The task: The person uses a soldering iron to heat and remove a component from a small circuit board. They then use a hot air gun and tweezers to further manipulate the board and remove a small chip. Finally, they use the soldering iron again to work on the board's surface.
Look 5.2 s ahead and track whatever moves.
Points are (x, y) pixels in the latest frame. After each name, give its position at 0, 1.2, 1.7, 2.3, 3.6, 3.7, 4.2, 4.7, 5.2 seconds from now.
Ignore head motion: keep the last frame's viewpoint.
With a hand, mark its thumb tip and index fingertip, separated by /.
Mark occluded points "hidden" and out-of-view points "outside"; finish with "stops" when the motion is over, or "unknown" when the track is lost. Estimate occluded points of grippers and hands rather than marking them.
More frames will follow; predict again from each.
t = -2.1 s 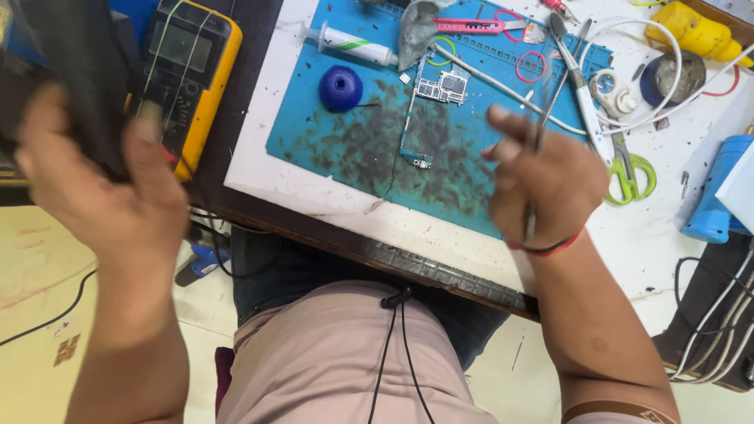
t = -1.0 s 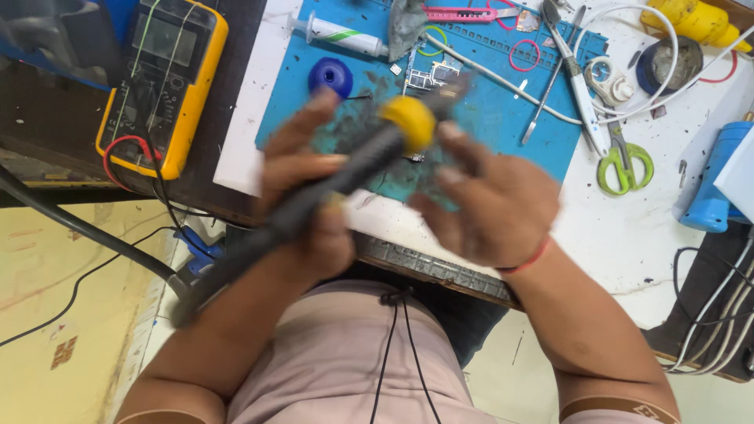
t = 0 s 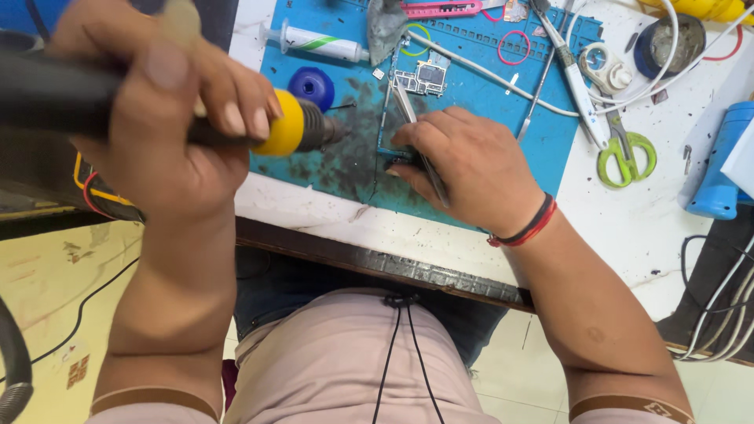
black hot air gun with yellow collar: (188, 115) (313, 12) (323, 25) (324, 20) (325, 22) (324, 21) (324, 25) (324, 24) (330, 24)
metal tweezers: (421, 144) (497, 186) (492, 177) (484, 185) (487, 184) (487, 183) (472, 189) (452, 196) (447, 197)
left hand: (176, 60)/(196, 99) outside outside/(350, 3) outside/(350, 9) outside/(354, 10) outside/(358, 7) outside/(351, 16) outside/(354, 12) outside/(366, 11)
right hand: (392, 175)/(401, 144) (460, 181)/(475, 161) (462, 167)/(476, 148) (453, 170)/(467, 152) (455, 170)/(467, 156) (455, 169)/(468, 157) (444, 176)/(454, 162) (431, 179)/(438, 165) (427, 180)/(432, 167)

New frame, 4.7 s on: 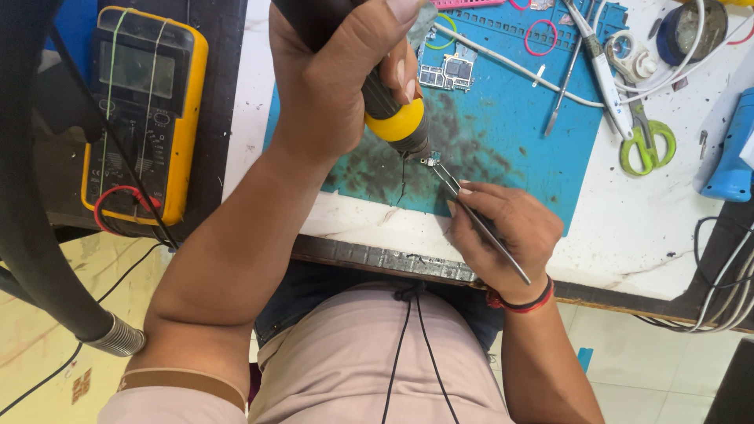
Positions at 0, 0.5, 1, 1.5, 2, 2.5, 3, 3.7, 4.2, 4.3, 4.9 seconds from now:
left hand: (400, 7)/(392, 54) (412, 12)/(406, 53) (413, 16)/(415, 51) (413, 15)/(415, 46) (403, 8)/(396, 66) (393, 7)/(391, 59) (400, 6)/(394, 57) (407, 6)/(401, 59) stops

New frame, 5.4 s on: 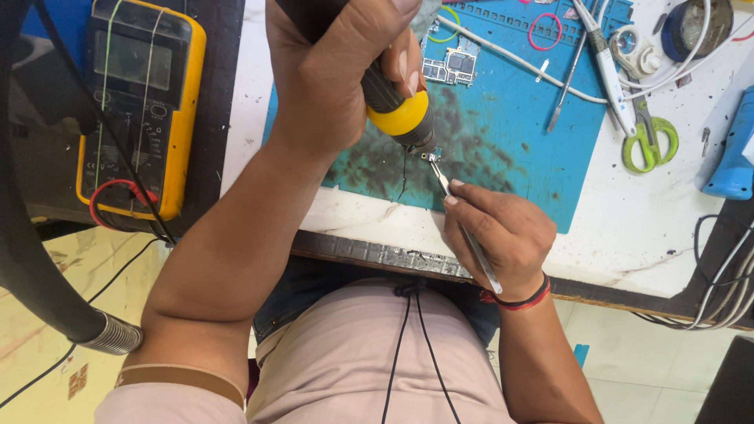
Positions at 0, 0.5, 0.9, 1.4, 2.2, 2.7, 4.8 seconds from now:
black hot air gun with yellow collar: (363, 64) (347, 65) (342, 74) (55, 297) (3, 120) (9, 154) (9, 154)
metal tweezers: (467, 227) (491, 219) (560, 197) (568, 223) (550, 223) (550, 222) (581, 200)
round blue desoldering wick spool: hidden hidden hidden (331, 94) (331, 94) (331, 94) (338, 136)
tiny silver connector component: (431, 158) (459, 145) (494, 122) stops
left hand: outside/(396, 52) outside/(370, 39) (315, 10)/(346, 40) (18, 349)/(109, 276) outside/(78, 169) (332, 149)/(306, 112) (361, 158)/(326, 105)
right hand: (450, 209)/(453, 202) (476, 197)/(487, 193) (530, 164)/(545, 160) (545, 175)/(559, 171) (521, 177)/(538, 168) (526, 175)/(541, 166) unknown

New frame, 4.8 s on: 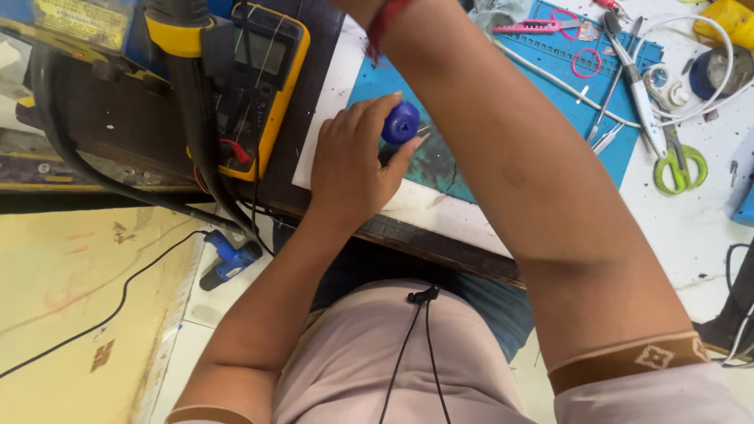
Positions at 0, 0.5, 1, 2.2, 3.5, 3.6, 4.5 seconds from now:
metal tweezers: (607, 140) (607, 140) (607, 140) (607, 140) outside outside (561, 203)
black soldering iron: hidden hidden (511, 57) (487, 118) (488, 102) (487, 103) (474, 101)
round blue desoldering wick spool: (401, 122) (404, 134) (440, 218) (420, 135) stops
left hand: (416, 146)/(395, 95) (442, 141)/(427, 76) (443, 245)/(452, 196) (466, 191)/(469, 187) (466, 170)/(467, 153) (466, 170)/(467, 152) (460, 163)/(461, 162)

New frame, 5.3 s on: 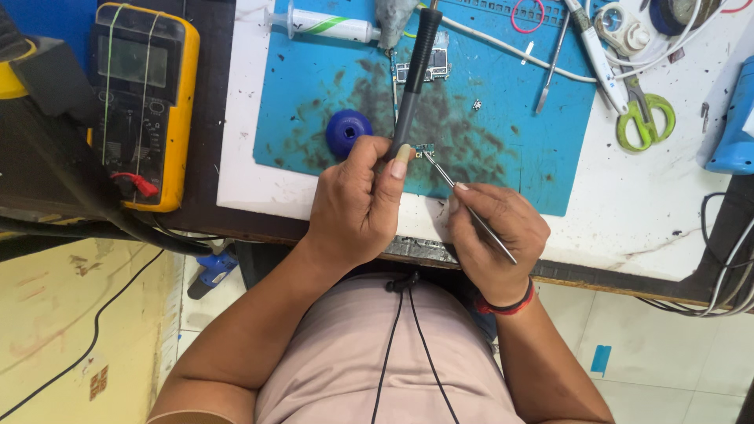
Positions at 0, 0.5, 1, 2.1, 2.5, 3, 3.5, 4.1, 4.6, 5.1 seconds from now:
metal tweezers: (470, 208) (473, 210) (479, 213) (592, 149) (610, 125) stops
black soldering iron: (411, 92) (413, 93) (414, 93) (410, 100) (537, 176) (519, 209) (481, 231) (472, 237) stops
round blue desoldering wick spool: (349, 132) (349, 132) (349, 132) (349, 132) (349, 132) (353, 144) (407, 155) stops
white-handled metal tool: (595, 49) (595, 49) (595, 49) (593, 53) (565, 58) stops
left hand: (401, 159)/(398, 158) (403, 159)/(396, 160) (403, 160)/(396, 161) (401, 175)/(395, 172) (473, 271)/(459, 245) (375, 167)/(351, 115) (398, 166)/(419, 131) (395, 167)/(425, 140) (399, 169)/(420, 136) (399, 166)/(420, 135)
right hand: (461, 202)/(463, 187) (465, 201)/(467, 190) (467, 204)/(468, 193) (549, 175)/(589, 148) (475, 213)/(495, 202) (515, 216)/(525, 195) (470, 222)/(483, 215) (461, 227)/(469, 223) stops

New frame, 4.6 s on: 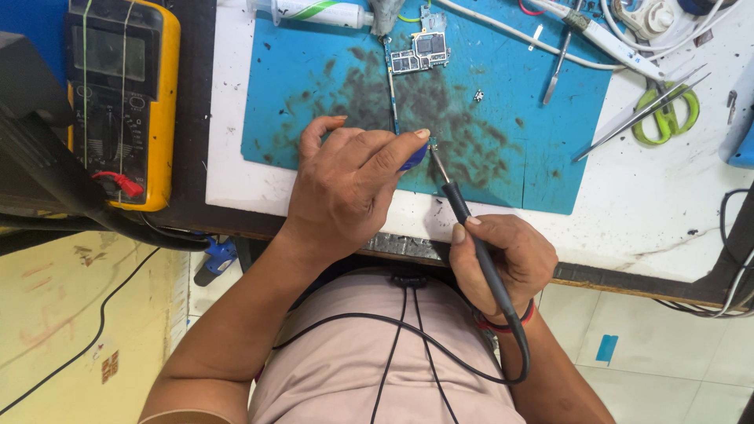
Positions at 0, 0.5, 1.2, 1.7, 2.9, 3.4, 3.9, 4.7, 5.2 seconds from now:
round blue desoldering wick spool: (411, 154) (411, 153) (411, 154) (412, 155) (395, 159) (390, 157) stops
left hand: (399, 165)/(422, 132) (399, 162)/(423, 131) (396, 161)/(422, 132) (398, 162)/(424, 133) (410, 178)/(399, 128) (417, 186)/(408, 147) (419, 184)/(406, 157) stops

